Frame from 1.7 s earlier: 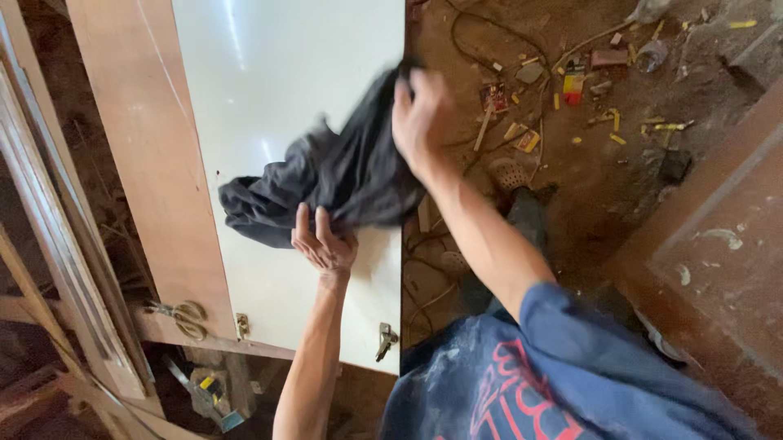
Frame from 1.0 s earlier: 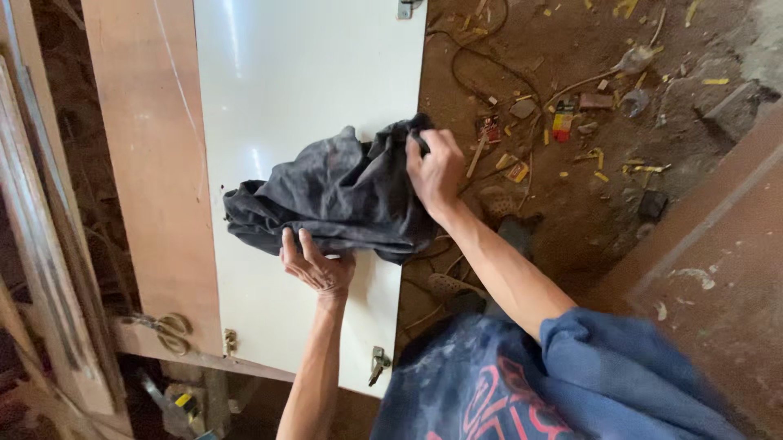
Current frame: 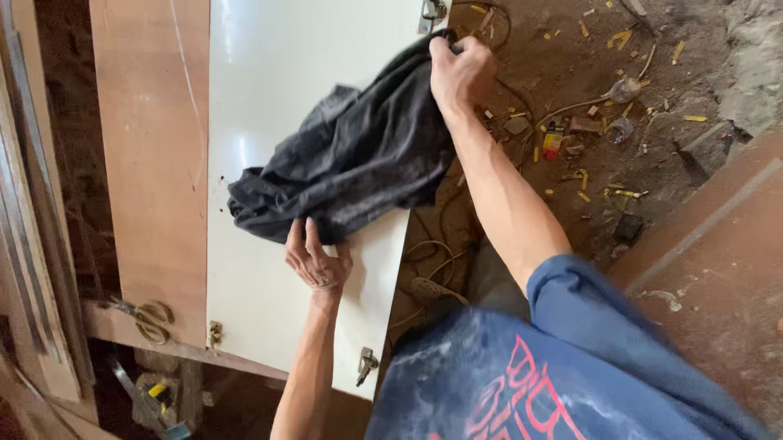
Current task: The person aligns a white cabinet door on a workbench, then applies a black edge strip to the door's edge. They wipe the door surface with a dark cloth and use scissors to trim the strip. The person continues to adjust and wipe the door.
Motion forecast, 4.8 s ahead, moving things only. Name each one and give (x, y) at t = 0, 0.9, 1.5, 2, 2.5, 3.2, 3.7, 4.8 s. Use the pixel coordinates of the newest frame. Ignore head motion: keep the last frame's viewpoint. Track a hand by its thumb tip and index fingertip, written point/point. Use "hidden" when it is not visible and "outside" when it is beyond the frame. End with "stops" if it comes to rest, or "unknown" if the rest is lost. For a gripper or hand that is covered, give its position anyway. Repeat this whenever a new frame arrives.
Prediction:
dark cloth: (352, 153) (374, 119) (347, 185) (357, 276) (362, 299) (392, 300) (407, 327) (389, 199)
left hand: (339, 234)/(307, 218) (375, 193)/(349, 173) (320, 245)/(321, 227) (316, 297)/(311, 281) (330, 298)/(315, 285) unknown
right hand: (440, 56)/(446, 77) outside/(457, 6) (435, 120)/(443, 131) (419, 248)/(420, 246) (412, 297)/(407, 288) (415, 293)/(403, 292) (401, 334)/(392, 331) (420, 213)/(416, 203)

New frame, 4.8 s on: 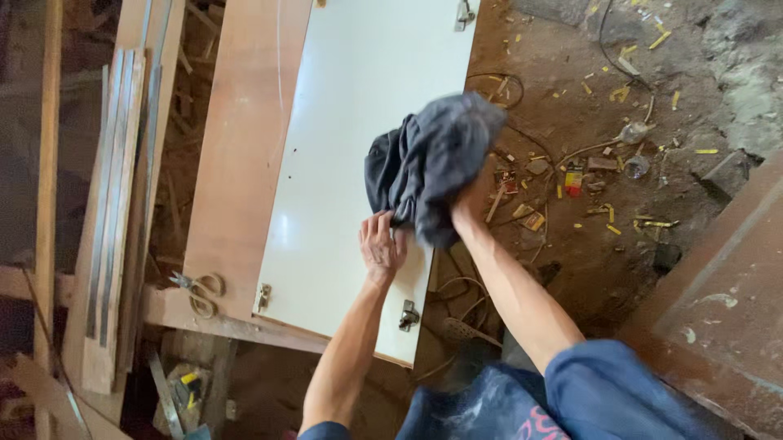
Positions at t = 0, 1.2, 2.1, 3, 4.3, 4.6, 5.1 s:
dark cloth: (431, 161) (421, 78) (421, 72) (425, 60) (410, 158) (403, 186) (431, 230)
left hand: (396, 232)/(390, 217) (456, 134)/(423, 128) (457, 128)/(425, 113) (446, 145)/(417, 126) (403, 189)/(405, 178) (387, 225)/(388, 215) (358, 261)/(362, 251)
right hand: (457, 178)/(453, 174) (477, 25)/(474, 11) (481, 7)/(479, 4) (476, 8)/(473, 11) (462, 173)/(452, 183) (465, 182)/(455, 184) (451, 193)/(449, 195)

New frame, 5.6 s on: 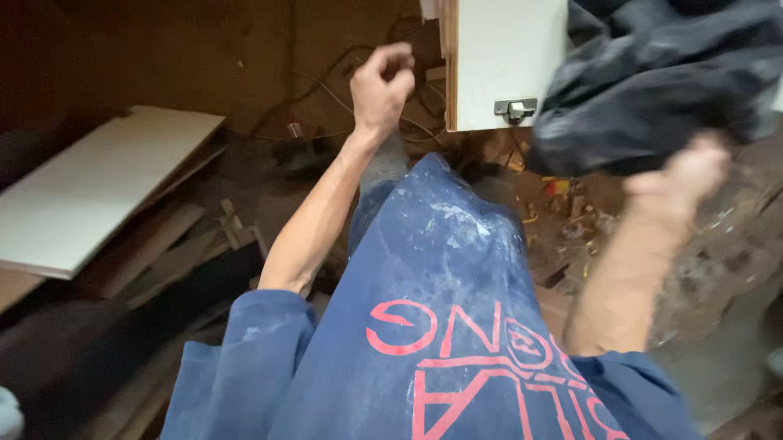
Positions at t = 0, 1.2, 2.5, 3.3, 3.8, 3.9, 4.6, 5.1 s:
dark cloth: (655, 83) (714, 21) outside outside outside outside outside outside
left hand: (412, 72)/(413, 52) (665, 127)/(696, 106) outside outside outside outside outside outside
right hand: (706, 128)/(694, 111) outside outside outside outside outside outside outside

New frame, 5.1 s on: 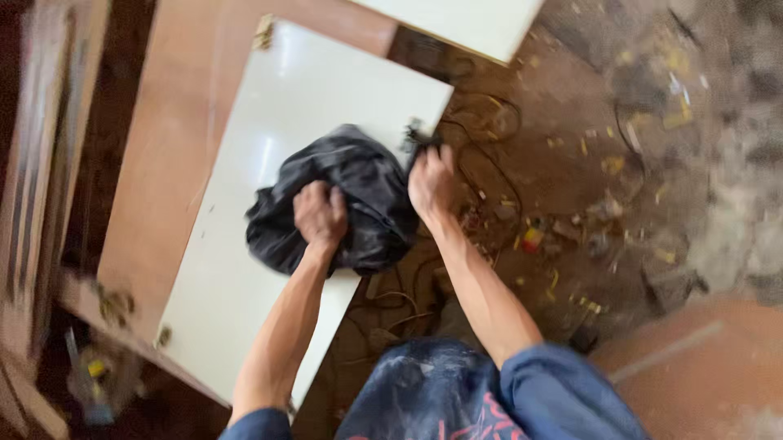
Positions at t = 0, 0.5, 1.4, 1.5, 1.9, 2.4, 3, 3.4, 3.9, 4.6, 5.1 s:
dark cloth: (336, 202) (320, 222) (251, 228) stops
scissors with brass-colored handles: (113, 303) (113, 303) (113, 303) (105, 299) (118, 295) (174, 386) (449, 300) (504, 214) (510, 139) (440, 114) (408, 103)
left hand: (338, 187)/(330, 187) (271, 294)/(275, 285) outside/(212, 430) outside/(215, 436) outside (156, 427)/(169, 391) (435, 289)/(447, 284) (514, 205)/(511, 201) (450, 103)/(438, 89) (436, 102)/(429, 101) (428, 100)/(419, 100)
right hand: (425, 154)/(425, 155) (313, 234)/(301, 225) (134, 327)/(114, 318) (138, 320)/(115, 309) (121, 311)/(120, 300) (202, 391)/(192, 393) (468, 348)/(483, 326) (515, 245)/(527, 210) (499, 165)/(511, 125) (444, 139)/(434, 96) (423, 126)/(422, 97)

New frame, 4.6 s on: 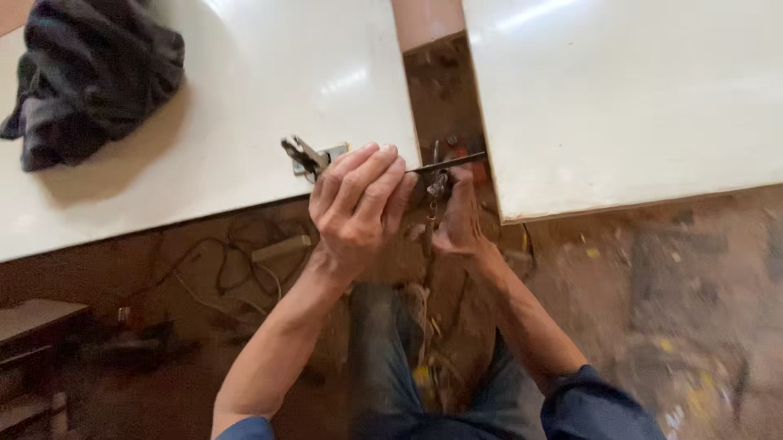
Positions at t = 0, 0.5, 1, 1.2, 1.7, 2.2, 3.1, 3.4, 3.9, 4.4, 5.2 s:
scissors with brass-colored handles: (436, 196) (421, 165) (423, 165) (424, 158) (428, 156) (428, 150) (444, 166) (417, 157) (420, 152) (419, 153) (422, 143)
right hand: (405, 224)/(443, 170) (396, 185)/(424, 155) (396, 187)/(429, 158) (397, 176)/(431, 159) (405, 163)/(435, 165) (407, 159)/(430, 157) (436, 164)/(435, 145) (395, 190)/(428, 140) (397, 177)/(434, 142) (397, 170)/(433, 160) (404, 167)/(428, 156)

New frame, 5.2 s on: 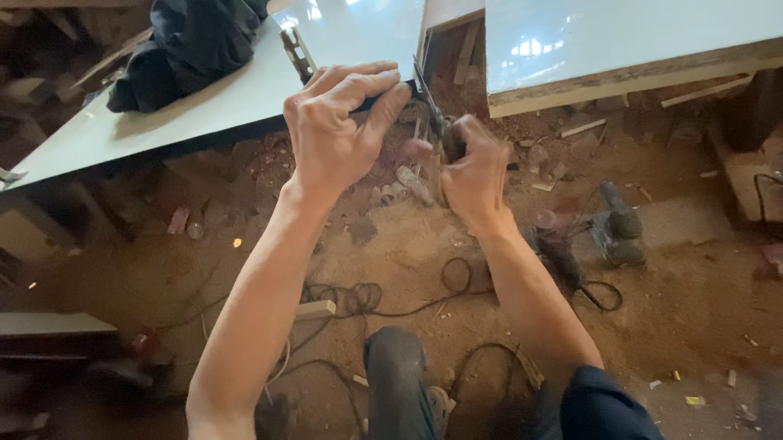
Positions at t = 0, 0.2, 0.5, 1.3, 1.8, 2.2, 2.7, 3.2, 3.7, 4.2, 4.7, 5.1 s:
scissors with brass-colored handles: (440, 128) (453, 155) (432, 126) (430, 120) (468, 179) (459, 257) (479, 279) (480, 288) (465, 210) (432, 122) (432, 121) (437, 115)
left hand: (404, 91)/(394, 76) (405, 91)/(396, 77) (400, 92)/(394, 73) (403, 89)/(395, 74) (424, 94)/(390, 84) (405, 65)/(378, 93) (460, 261)/(465, 221) (425, 236)/(436, 231) (387, 212)/(392, 194) (395, 97)/(380, 74) (397, 93)/(383, 75) (402, 93)/(383, 72)
right hand: (415, 143)/(448, 151) (418, 167)/(448, 136) (402, 151)/(452, 115) (406, 135)/(438, 146) (464, 194)/(456, 210) (450, 256)/(448, 258) (525, 273)/(459, 316) (533, 286)/(471, 316) (440, 213)/(471, 191) (399, 145)/(449, 115) (413, 137)/(451, 116) (404, 133)/(456, 122)

